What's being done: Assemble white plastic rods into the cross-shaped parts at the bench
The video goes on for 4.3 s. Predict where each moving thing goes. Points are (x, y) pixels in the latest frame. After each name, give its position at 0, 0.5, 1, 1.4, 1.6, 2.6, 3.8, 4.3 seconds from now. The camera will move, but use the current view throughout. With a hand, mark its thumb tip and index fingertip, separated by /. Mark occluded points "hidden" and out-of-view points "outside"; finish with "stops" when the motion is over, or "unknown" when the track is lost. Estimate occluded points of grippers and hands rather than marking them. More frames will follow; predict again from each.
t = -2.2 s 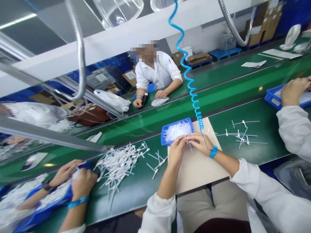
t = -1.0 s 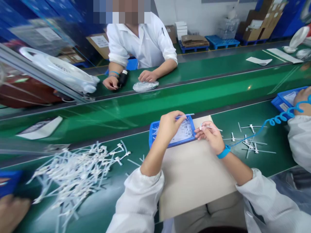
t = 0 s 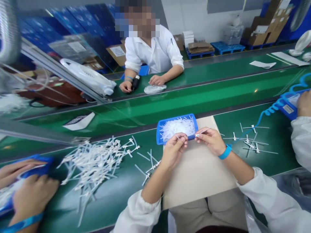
white cross-shaped connector with tubes: (198, 135) (195, 141) (195, 141) (194, 143) (194, 142) (199, 136) (187, 142) (194, 136)
translucent white plastic rod: (182, 137) (187, 144) (189, 149) (191, 154) (189, 152) (186, 139) hidden hidden
left hand: (187, 138)/(185, 138) (191, 142)/(192, 143) (191, 142)/(193, 142) (190, 145)/(194, 145) (191, 143)/(194, 144) (189, 139)/(192, 133) (188, 143)/(190, 130) (180, 138)/(181, 127)
right hand: (197, 136)/(196, 134) (192, 142)/(193, 140) (192, 141)/(193, 141) (192, 143)/(194, 145) (192, 142)/(193, 143) (203, 134)/(202, 135) (188, 140)/(187, 141) (194, 134)/(196, 135)

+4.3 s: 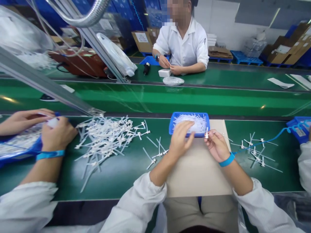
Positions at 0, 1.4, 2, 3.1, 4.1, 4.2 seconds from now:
translucent white plastic rod: hidden (182, 126) (196, 137) (198, 138) (196, 137) (195, 138)
left hand: (193, 133)/(196, 124) (184, 126)/(186, 127) (199, 138)/(200, 138) (201, 139)/(202, 139) stops
right hand: (209, 133)/(208, 135) (204, 137)/(203, 136) (205, 138)/(206, 137) (205, 137)/(206, 137) stops

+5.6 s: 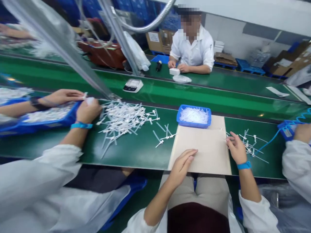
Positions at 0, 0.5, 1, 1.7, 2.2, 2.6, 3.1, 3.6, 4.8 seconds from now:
white cross-shaped connector with tubes: (161, 142) (161, 142) (161, 143) (168, 145) (209, 123) (208, 124) (206, 123) stops
left hand: (192, 155)/(199, 151) (203, 164)/(207, 153) (160, 144)/(160, 142) (167, 148)/(169, 145) (205, 125)/(206, 123) (205, 128)/(206, 124) (205, 125)/(206, 125) (207, 124)/(203, 125) (206, 122)/(202, 123)
right hand: (228, 139)/(230, 133) (199, 164)/(195, 165) (204, 158)/(201, 162) (190, 145)/(188, 146) (213, 123)/(208, 123) (212, 121)/(209, 123) (211, 122)/(208, 123) (211, 124)/(208, 124) (206, 125)/(205, 125)

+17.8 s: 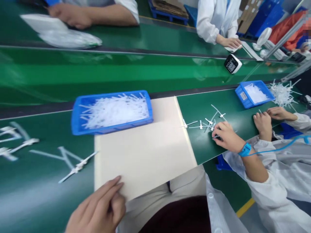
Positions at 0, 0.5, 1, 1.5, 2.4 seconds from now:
white cross-shaped connector with tubes: (76, 170) (76, 170) (76, 170) (76, 170) (35, 156)
right hand: (215, 138)/(212, 138) (202, 130)/(201, 133) (170, 122)/(166, 121) (172, 118)/(167, 115) (122, 154)/(123, 152)

